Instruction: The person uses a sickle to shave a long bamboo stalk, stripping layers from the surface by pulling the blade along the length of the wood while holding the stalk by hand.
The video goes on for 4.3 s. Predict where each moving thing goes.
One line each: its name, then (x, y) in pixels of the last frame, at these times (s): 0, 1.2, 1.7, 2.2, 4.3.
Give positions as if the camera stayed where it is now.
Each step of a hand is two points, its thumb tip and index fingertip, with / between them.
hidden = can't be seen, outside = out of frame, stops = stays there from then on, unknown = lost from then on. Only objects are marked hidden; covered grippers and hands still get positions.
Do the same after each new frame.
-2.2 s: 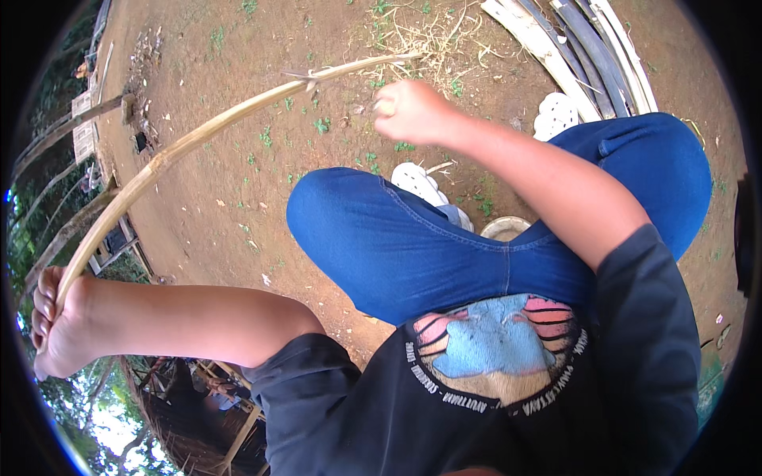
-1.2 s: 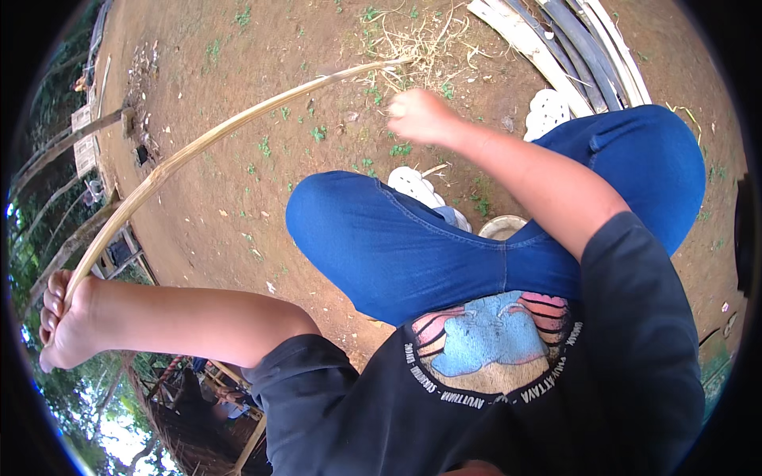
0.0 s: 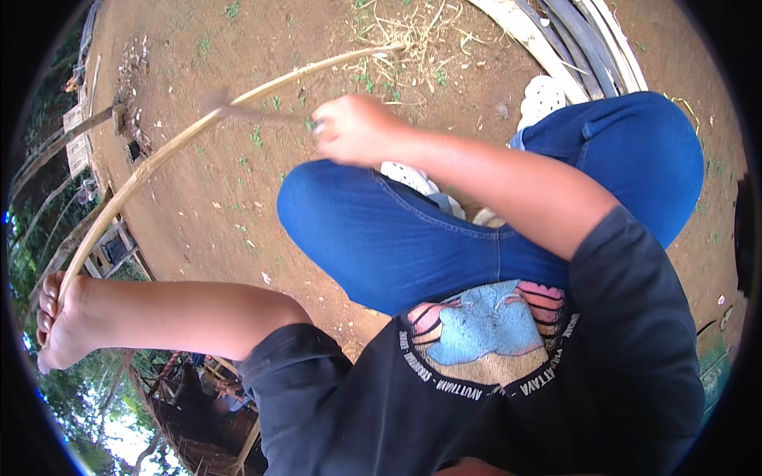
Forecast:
long pale bamboo strip: (188, 134) (210, 127) (171, 118) (175, 129) (205, 102)
curved sickle with wooden handle: (286, 118) (424, 63) (293, 113) (326, 96) (355, 76)
right hand: (336, 136)/(342, 130) (407, 60)/(417, 66) (319, 137)/(344, 136) (339, 122)/(350, 121) (366, 98)/(382, 98)

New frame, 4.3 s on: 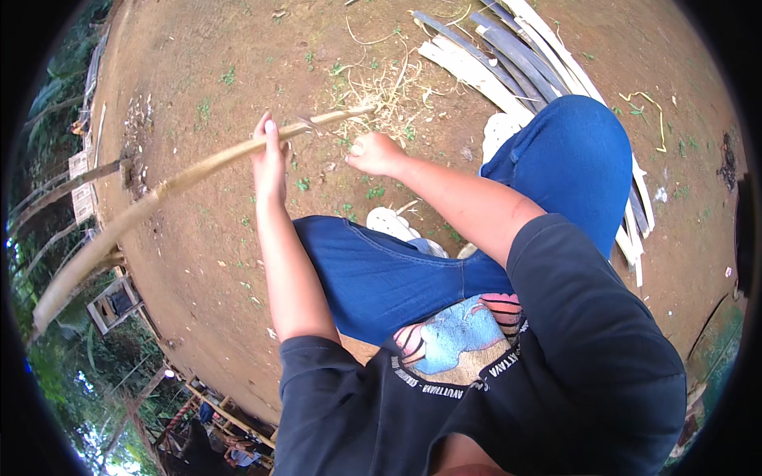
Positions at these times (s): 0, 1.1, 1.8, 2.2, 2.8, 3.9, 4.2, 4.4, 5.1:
long pale bamboo strip: (212, 164) (177, 192) (183, 174) (211, 168) (192, 209) (194, 221) stops
curved sickle with wooden handle: (337, 139) (355, 91) (358, 95) (339, 160) (334, 171) (354, 175) (307, 183) (331, 173) (349, 159)
left hand: (277, 124)/(264, 120) (161, 207)/(181, 180) (192, 159)/(220, 152) (247, 140)/(258, 146) (182, 177)/(209, 189) (187, 189)/(209, 202) (183, 179)/(209, 194) (185, 190)/(207, 203) (185, 184)/(208, 197)
right hand: (348, 159)/(361, 157) (352, 132)/(374, 117) (351, 123)/(376, 117) (336, 181)/(347, 176) (339, 188)/(357, 194) (356, 187)/(365, 191) (316, 205)/(329, 208) (339, 194)/(346, 198) (355, 183)/(362, 184)

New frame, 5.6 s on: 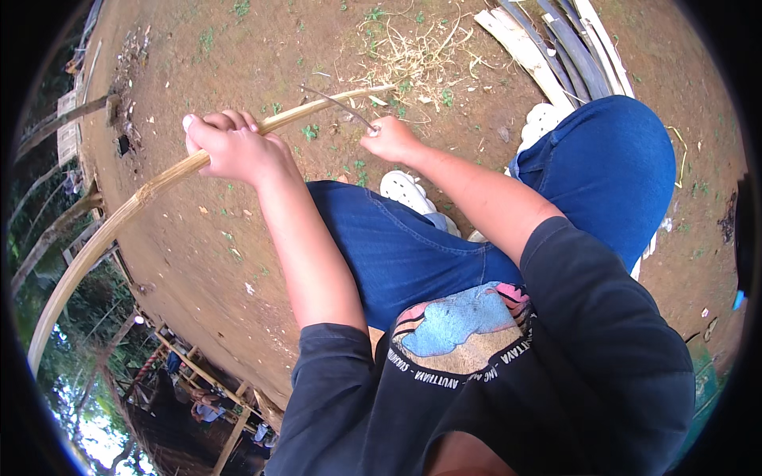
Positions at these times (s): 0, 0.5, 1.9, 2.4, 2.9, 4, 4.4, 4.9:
long pale bamboo strip: (194, 162) (191, 151) (186, 166) (182, 163) (181, 163) (176, 158) (178, 154) (174, 164)
curved sickle with wooden handle: (361, 119) (370, 118) (330, 126) (341, 126) (322, 137) (369, 119) (383, 120) (352, 133)
left hand: (192, 118)/(216, 136) (191, 105)/(218, 126) (183, 127)/(205, 142) (181, 126)/(198, 141) (180, 127)/(197, 141) (177, 124)/(192, 135) (176, 120)/(192, 134) (177, 134)/(186, 143)
right hand: (364, 141)/(372, 147) (370, 137)/(379, 140) (337, 155)/(345, 159) (345, 151)/(351, 153) (335, 156)/(342, 159) (375, 144)/(381, 147) (390, 140)/(395, 141) (357, 152)/(365, 155)

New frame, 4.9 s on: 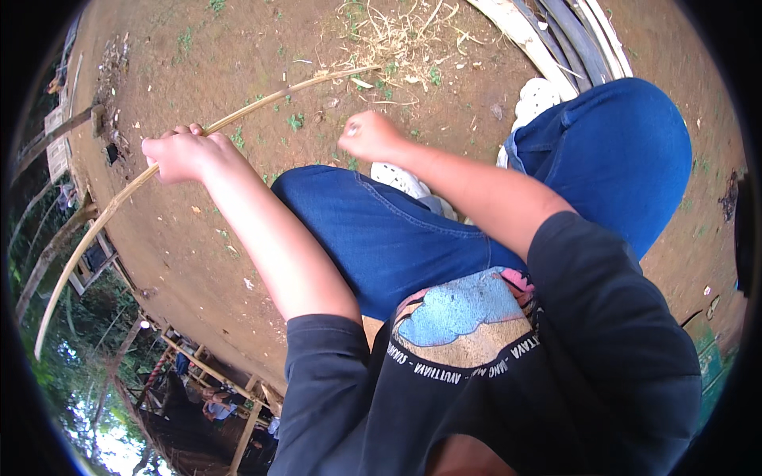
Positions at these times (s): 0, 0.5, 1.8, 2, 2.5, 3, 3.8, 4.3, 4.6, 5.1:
long pale bamboo strip: (152, 170) (152, 158) (151, 155) (151, 159) (149, 159) (153, 136) (133, 144) (132, 127) stops
curved sickle with wooden handle: (337, 119) (326, 115) (375, 106) (362, 106) (361, 100) (329, 108) (325, 101) (323, 90) (348, 80) (346, 90)
left hand: (153, 138)/(163, 146) (156, 127)/(166, 136) (128, 130)/(158, 132) (131, 135)/(158, 134) (127, 140)/(159, 134) (129, 111)/(163, 117) (113, 118)/(138, 122) (116, 100)/(138, 109) stops
right hand: (344, 139)/(352, 141) (340, 142)/(350, 142) (377, 125)/(384, 128) (364, 129)/(373, 133) (363, 121)/(370, 123) (337, 131)/(347, 134) (330, 122)/(340, 122) (330, 116)/(340, 120) (351, 106)/(362, 110) (352, 113)/(359, 116)

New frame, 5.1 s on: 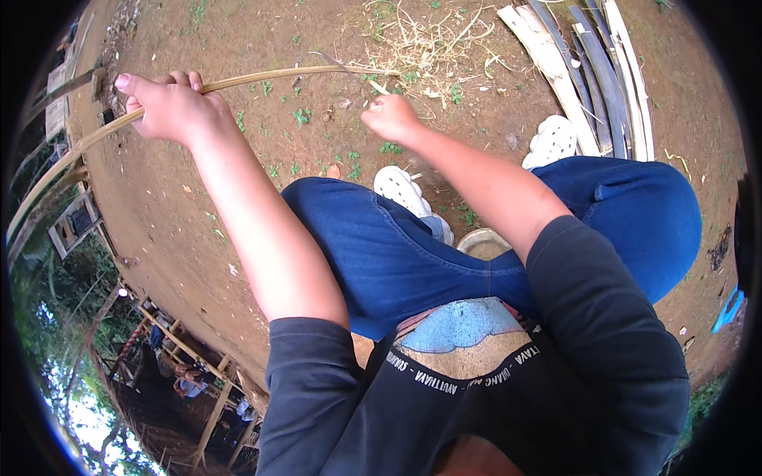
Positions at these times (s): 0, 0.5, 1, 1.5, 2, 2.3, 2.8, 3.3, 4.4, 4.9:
long pale bamboo strip: (137, 114) (171, 104) (129, 105) (112, 92) (103, 73) (96, 68) (107, 39) outside (91, 141) (114, 213)
curved sickle with wooden handle: (364, 90) (422, 83) outside hidden hidden outside hidden hidden outside (413, 46)
left hand: (125, 80)/(143, 91) (142, 91)/(165, 69) (161, 109)/(196, 68) (175, 66)/(199, 60) (171, 50)/(202, 45) (174, 48)/(203, 46) (227, 14)/(214, 27) (281, 2)/outside (178, 194)/(82, 216) (114, 239)/(133, 185)
right hand: (367, 116)/(373, 119) (407, 90)/(415, 88) outside outside/(567, 2) outside outside outside outside (385, 75)/(422, 37) (379, 65)/(406, 64)

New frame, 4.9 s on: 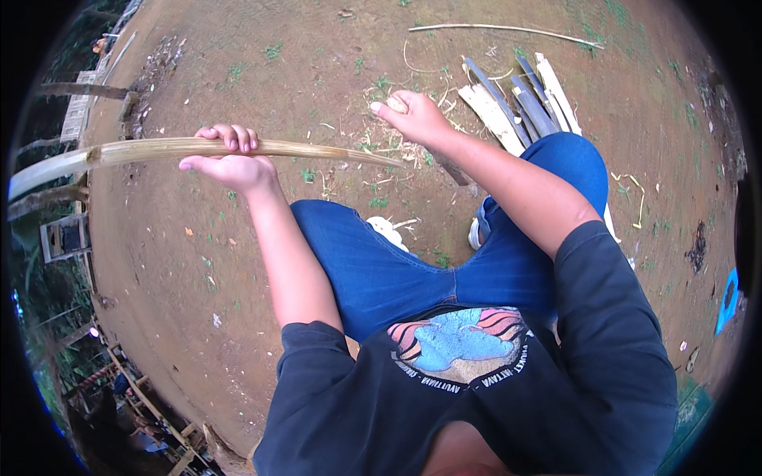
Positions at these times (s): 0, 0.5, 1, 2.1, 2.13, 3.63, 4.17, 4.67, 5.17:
long pale bamboo strip: (190, 146) (215, 151) (238, 154) (226, 149) (226, 148) (219, 143) (230, 135) stops
curved sickle with wooden handle: (394, 104) (373, 170) (351, 181) (373, 180) (369, 181) (390, 177) (375, 176) (338, 174) (372, 180)
left hand: (178, 166)/(215, 135) (190, 171)/(231, 144) (192, 164)/(229, 151) (193, 153)/(227, 146) (193, 150)/(227, 144) (198, 142)/(230, 140) stops
right hand: (374, 113)/(390, 117) (366, 181)/(380, 190) (359, 198)/(365, 201) (378, 196)/(383, 196) (372, 195)/(377, 195) (385, 197)/(389, 199) (373, 194)/(378, 196) (347, 199)/(353, 200) (372, 199)/(376, 199)

